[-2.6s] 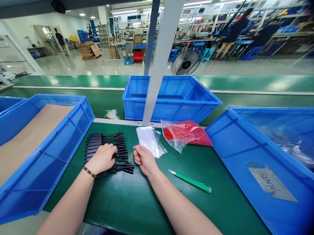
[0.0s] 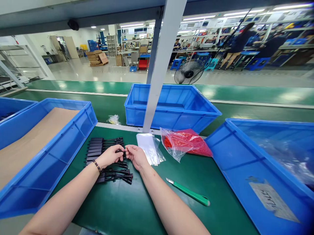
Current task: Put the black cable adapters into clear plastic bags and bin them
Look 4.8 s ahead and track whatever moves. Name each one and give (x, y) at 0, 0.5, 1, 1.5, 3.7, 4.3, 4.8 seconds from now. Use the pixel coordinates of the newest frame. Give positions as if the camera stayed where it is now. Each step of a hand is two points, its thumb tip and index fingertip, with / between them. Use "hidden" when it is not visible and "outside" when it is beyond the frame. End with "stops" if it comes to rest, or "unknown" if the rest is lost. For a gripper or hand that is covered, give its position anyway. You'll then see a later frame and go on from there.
black cable adapter bunch: (104, 162) (104, 160) (103, 161) (103, 161) (105, 172) (102, 163) (102, 162)
left hand: (124, 153)/(125, 153) (123, 152)/(122, 152) (123, 153)/(121, 153) (123, 153)/(121, 153) (123, 160)/(123, 159) (122, 154)/(120, 155) (122, 154)/(118, 156)
right hand: (127, 148)/(127, 147) (124, 150)/(124, 150) (124, 151)/(125, 151) (124, 151)/(125, 152) (125, 156)/(127, 155) (121, 152)/(123, 154) (120, 153)/(124, 156)

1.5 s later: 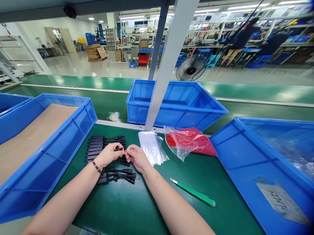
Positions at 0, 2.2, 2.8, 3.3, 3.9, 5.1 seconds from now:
black cable adapter bunch: (104, 161) (102, 174) (102, 163) (102, 162) (104, 159) (105, 159)
left hand: (125, 152)/(124, 152) (125, 159)/(125, 158) (124, 154)/(122, 154) (125, 154)/(120, 155) (122, 148)/(123, 151) (125, 148)/(125, 148)

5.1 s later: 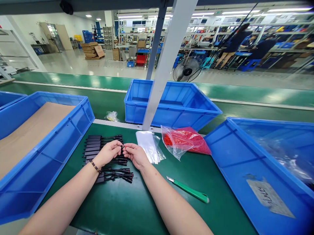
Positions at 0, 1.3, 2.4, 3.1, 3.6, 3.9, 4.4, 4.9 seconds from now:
left hand: (122, 147)/(123, 148) (123, 152)/(122, 153) (124, 150)/(122, 152) (122, 147)/(123, 149) (118, 143)/(121, 141) (111, 138)/(113, 141) (112, 152)/(117, 151) (115, 152)/(119, 151)

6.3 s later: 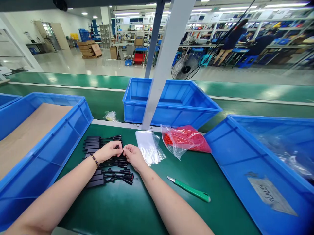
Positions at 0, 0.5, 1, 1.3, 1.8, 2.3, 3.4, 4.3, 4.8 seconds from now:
left hand: (123, 151)/(122, 152) (123, 147)/(123, 149) (123, 150)/(122, 149) (124, 150)/(121, 151) (121, 146)/(123, 148) (110, 132)/(114, 131) (114, 146)/(116, 143) (121, 140)/(121, 143) (120, 142)/(120, 142)
right hand: (123, 149)/(124, 151) (129, 144)/(130, 145) (124, 148)/(125, 150) (124, 148)/(125, 152) (129, 149)/(129, 143) (131, 142)/(131, 142) (129, 145)/(128, 142) (124, 140)/(125, 140) (123, 140)/(123, 142)

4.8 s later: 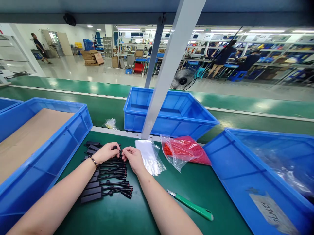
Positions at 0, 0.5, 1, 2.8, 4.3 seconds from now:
right hand: (123, 150)/(123, 152) (123, 152)/(123, 156) (127, 148)/(127, 146) (169, 152)/(169, 153) (170, 151)/(167, 151)

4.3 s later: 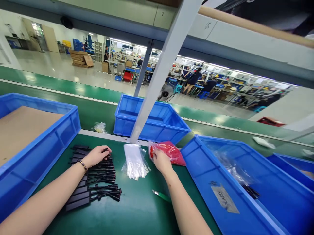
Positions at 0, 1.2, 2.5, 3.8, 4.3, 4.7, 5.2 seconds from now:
left hand: (110, 152)/(111, 153) (109, 151)/(112, 150) (109, 152)/(108, 153) (106, 148)/(107, 148) (108, 151)/(109, 149) stops
right hand: (155, 154)/(153, 154) (155, 156)/(152, 157) (112, 151)/(111, 154) (116, 147)/(116, 147) (114, 148)/(113, 149) (111, 150)/(111, 152) (111, 151)/(110, 153)

